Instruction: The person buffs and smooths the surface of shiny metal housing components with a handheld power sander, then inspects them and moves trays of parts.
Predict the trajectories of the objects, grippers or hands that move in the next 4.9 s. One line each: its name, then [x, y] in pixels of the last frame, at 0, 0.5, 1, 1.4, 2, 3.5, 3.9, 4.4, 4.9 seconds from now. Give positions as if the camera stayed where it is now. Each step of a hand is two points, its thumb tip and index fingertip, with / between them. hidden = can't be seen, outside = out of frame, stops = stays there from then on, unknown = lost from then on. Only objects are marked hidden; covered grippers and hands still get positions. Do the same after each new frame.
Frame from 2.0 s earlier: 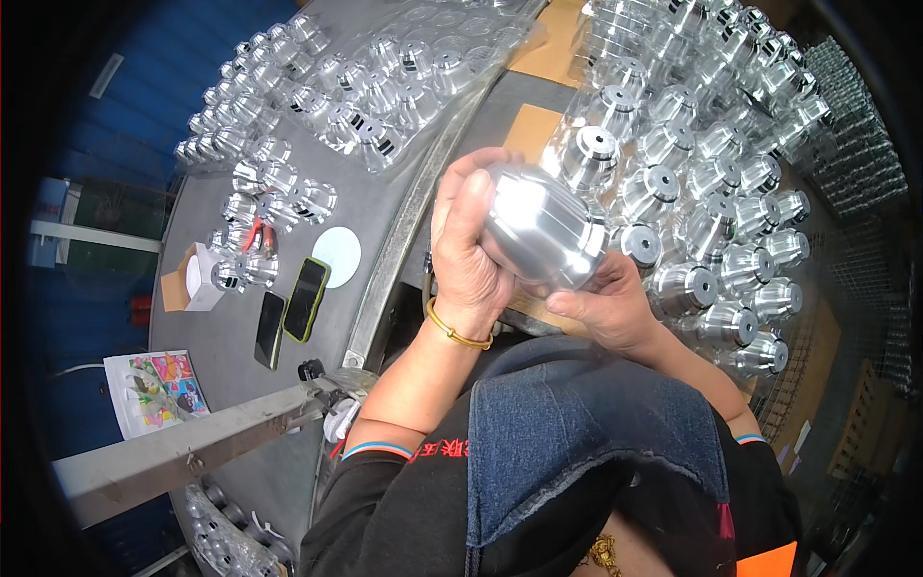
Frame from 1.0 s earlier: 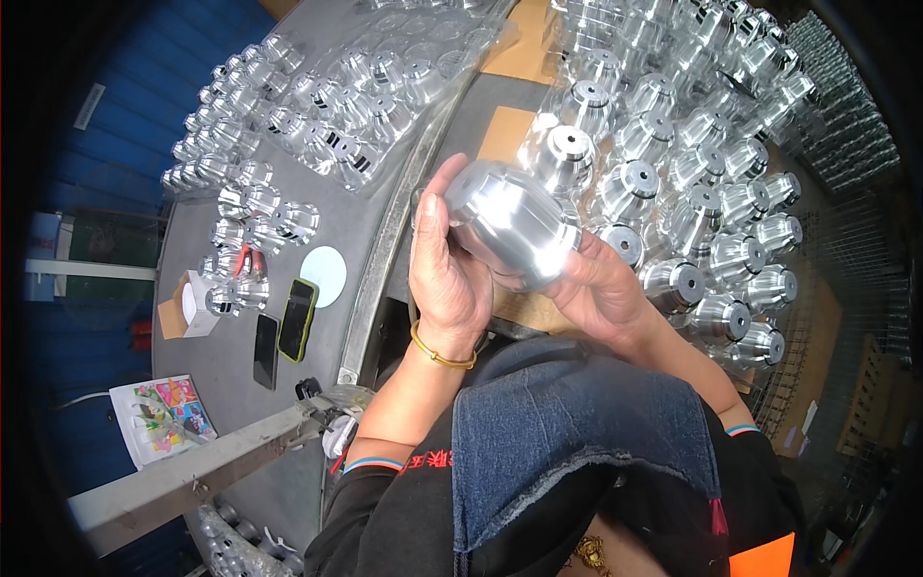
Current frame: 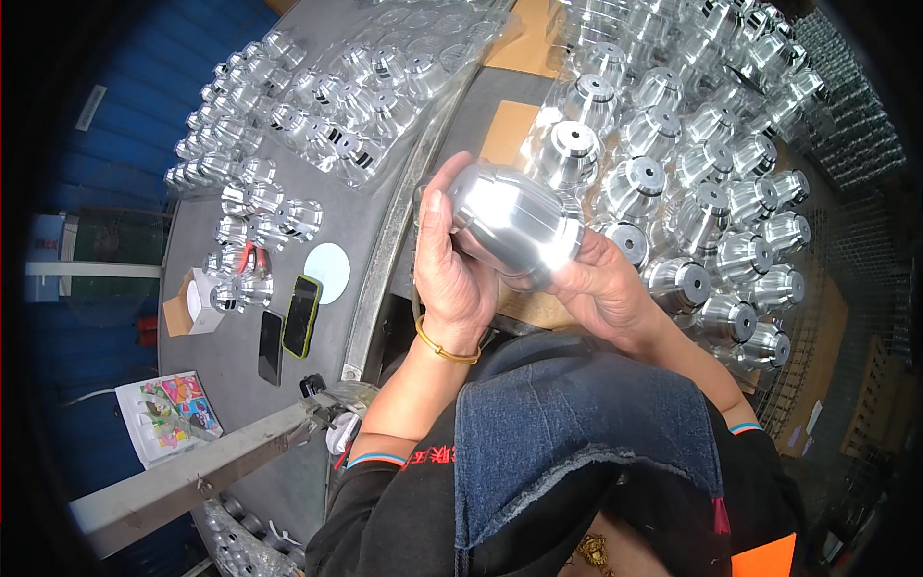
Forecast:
shiny metal housing: [516, 222] [516, 224] [517, 232] [514, 236] [495, 247] [498, 267] [490, 259] [488, 263] [496, 275]
left hand: [428, 193]/[468, 157] [428, 194]/[469, 161] [427, 201]/[473, 169] [427, 206]/[470, 175] [391, 222]/[434, 175] [404, 228]/[435, 183] [396, 230]/[430, 187] [392, 232]/[436, 194] [402, 233]/[439, 194]
right hand: [559, 268]/[523, 223] [555, 269]/[520, 224] [589, 198]/[532, 201] [584, 196]/[533, 200] [517, 326]/[514, 307] [554, 290]/[521, 252] [535, 323]/[521, 295] [529, 328]/[520, 306] [543, 331]/[519, 281]

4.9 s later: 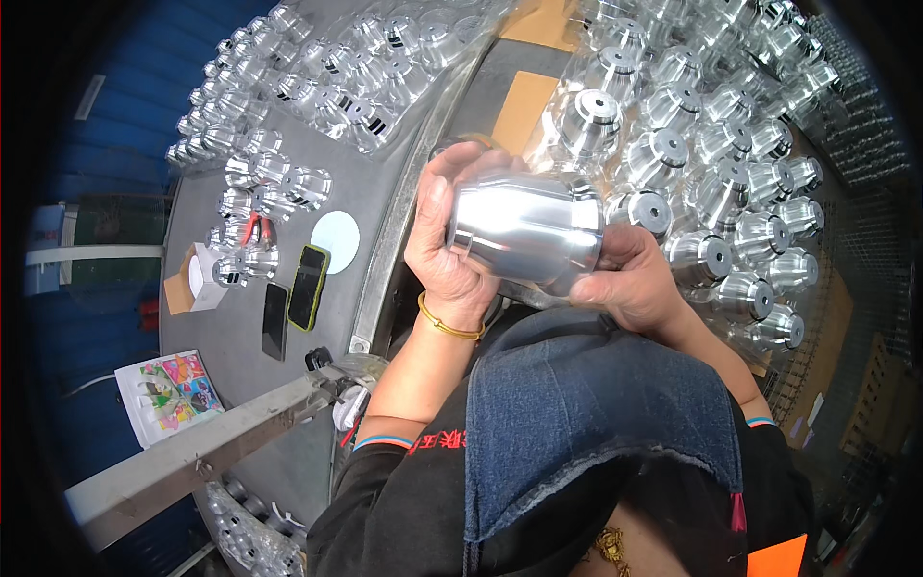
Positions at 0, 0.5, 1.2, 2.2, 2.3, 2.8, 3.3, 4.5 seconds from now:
shiny metal housing: [528, 231] [521, 222] [526, 210] [568, 183] [563, 180] [538, 153] [803, 33] [658, 68]
left hand: [429, 184]/[468, 146] [425, 181]/[470, 145] [429, 178]/[464, 134] [560, 242]/[495, 130] [556, 243]/[489, 130] [503, 215]/[384, 54] unknown
right hand: [577, 291]/[550, 240] [557, 296]/[543, 262] [559, 292]/[548, 254] [586, 252]/[579, 233] [600, 238]/[587, 210] [611, 192]/[529, 127] [794, 181]/outside [765, 125]/[653, 32]

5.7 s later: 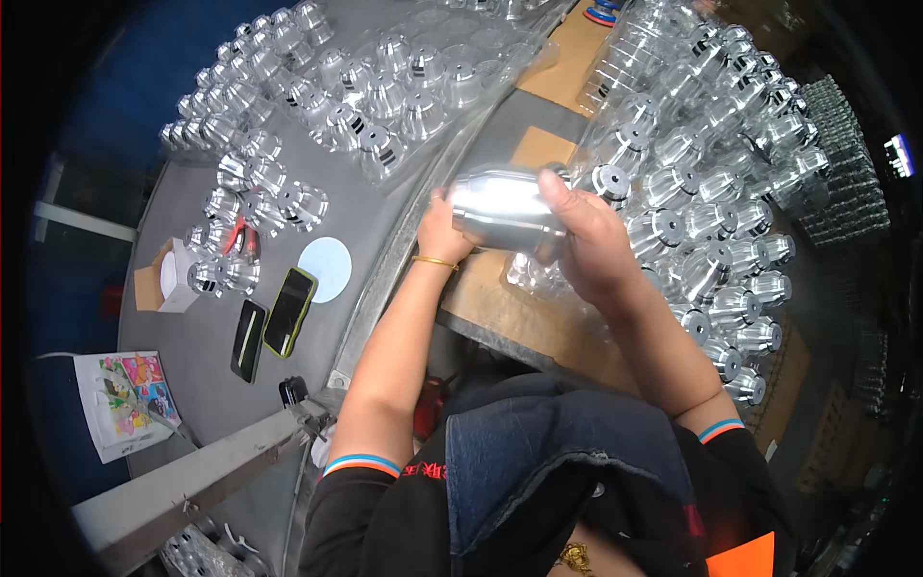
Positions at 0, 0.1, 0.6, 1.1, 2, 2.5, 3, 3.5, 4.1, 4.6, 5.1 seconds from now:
shiny metal housing: [508, 213] [513, 217] [447, 296] [467, 282] [468, 284] [470, 278] [464, 284] [465, 273] [467, 267] [469, 262] [462, 272]
handheld power sander with yellow pad: hidden [441, 214] [372, 332] [454, 321] [446, 311] [453, 306] [430, 304] [447, 311] [444, 309] [445, 304] [418, 288]
left hand: [478, 221]/[466, 184] [452, 237]/[427, 192] [376, 358]/[331, 325] [444, 351]/[448, 294] [420, 330]/[430, 280] [426, 319]/[441, 267] [404, 322]/[413, 271] [432, 329]/[445, 284] [427, 336]/[442, 284] [428, 325]/[443, 276] [393, 304]/[396, 255]
right hand: [547, 175]/[508, 209] [548, 173]/[507, 201] [449, 259]/[446, 288] [465, 244]/[466, 277] [465, 254]/[467, 285] [467, 255]/[475, 287] [459, 248]/[469, 283] [454, 238]/[470, 266] [446, 227]/[460, 247] stops

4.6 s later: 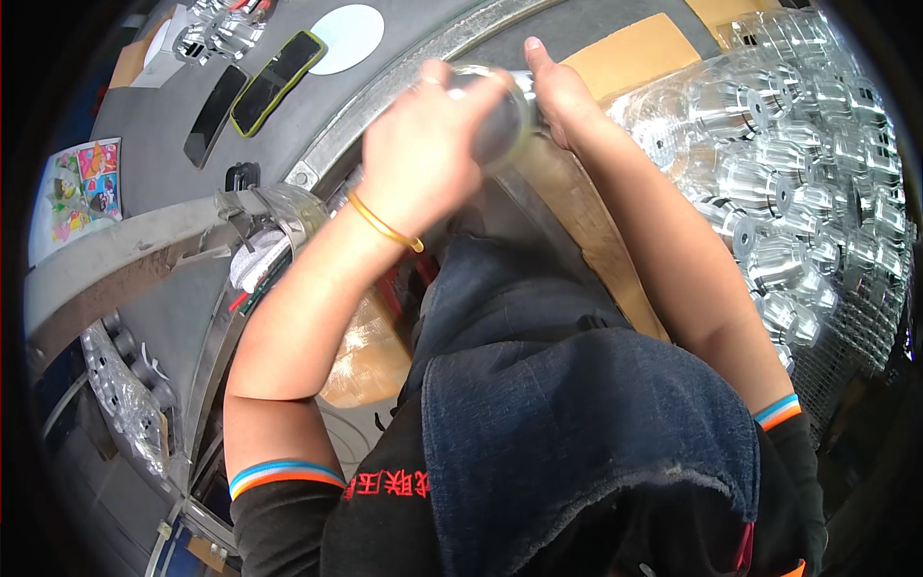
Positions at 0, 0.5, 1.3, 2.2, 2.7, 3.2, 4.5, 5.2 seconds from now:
shiny metal housing: [525, 98] [511, 105] [515, 98] [509, 118] [525, 124] [513, 123] [512, 123] [519, 109]
handheld power sander with yellow pad: [487, 120] [455, 88] [461, 101] [466, 79] [484, 90] [465, 76] [377, 126] [485, 178]
left hand: [448, 139]/[504, 81] [410, 98]/[445, 36] [426, 118]/[457, 57] [435, 71]/[462, 24] [455, 81]/[488, 35] [439, 68]/[466, 21] [364, 160]/[335, 94] [445, 214]/[452, 129]
right hand: [529, 39]/[521, 75] [523, 41]/[523, 75] [528, 38]/[523, 70] [531, 77]/[520, 120] [540, 87]/[530, 131] [533, 87]/[524, 132] [551, 86]/[516, 95] [547, 114]/[512, 113]

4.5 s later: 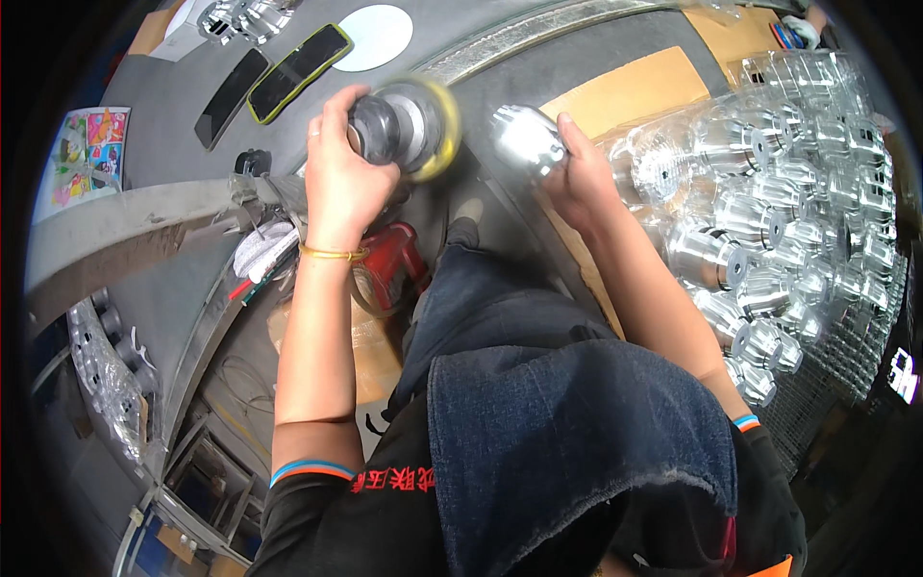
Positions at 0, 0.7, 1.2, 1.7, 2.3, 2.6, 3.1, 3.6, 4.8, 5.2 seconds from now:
shiny metal housing: [528, 141] [535, 128] [545, 128] [551, 146] [551, 127] [549, 142] [545, 117] [540, 140] [538, 127] [542, 135]
handheld power sander with yellow pad: [399, 130] [504, 194] [530, 183] [475, 149] [502, 160] [474, 149] [511, 156] [466, 178] [491, 158] [466, 158]
left hand: [382, 162]/[361, 92] [461, 225]/[478, 142] [477, 210]/[507, 128] [449, 176]/[468, 95] [454, 186]/[481, 104] [442, 178]/[458, 98] [457, 173]/[491, 97] [434, 203]/[444, 133] [454, 192]/[467, 115] [438, 183]/[448, 119]
right hand: [570, 110]/[534, 115] [562, 136]/[527, 132] [573, 141]/[524, 136] [584, 139]/[556, 126] [566, 135]/[529, 125] [578, 134]/[550, 124] [565, 127]/[536, 118] [572, 125]/[545, 114] [560, 116]/[530, 109] [575, 112]/[547, 105]

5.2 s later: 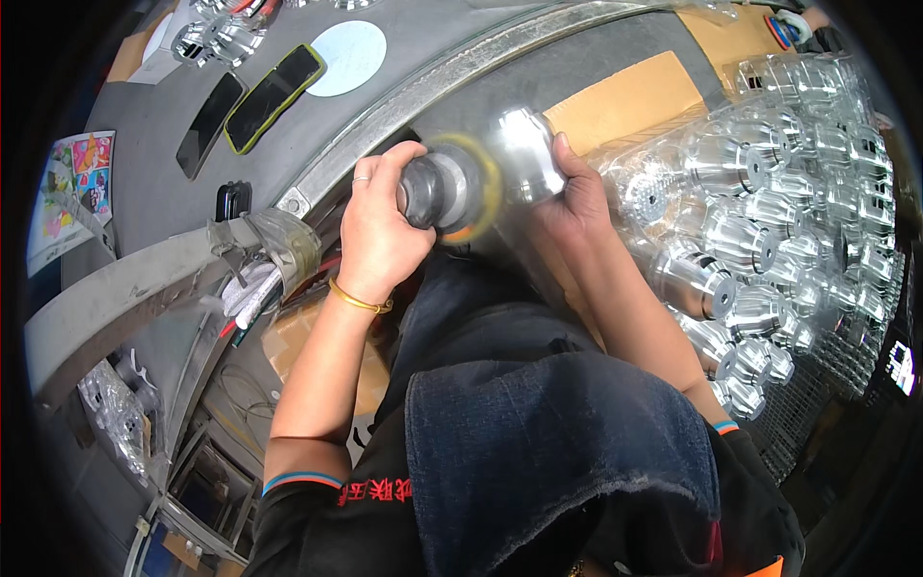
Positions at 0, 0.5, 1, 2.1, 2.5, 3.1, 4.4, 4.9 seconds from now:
shiny metal housing: [526, 156] [515, 129] [526, 153] [516, 130] [526, 148] [529, 128] [712, 191] [712, 212]
handheld power sander with yellow pad: [444, 189] [485, 180] [433, 186] [485, 195] [459, 191] [489, 189] hidden hidden
left hand: [417, 214]/[424, 149] [449, 219]/[476, 147] [410, 216]/[408, 149] [436, 225]/[457, 138] [424, 223]/[431, 141] [457, 222]/[471, 139] [631, 161]/[608, 30] [710, 320]/[653, 60]
right hand: [560, 131]/[531, 123] [536, 135]/[510, 127] [560, 127]/[531, 119] [544, 142]/[508, 137] [551, 142]/[522, 136] [560, 141]/[526, 131] [779, 187]/[742, 127] [776, 183]/[739, 130]

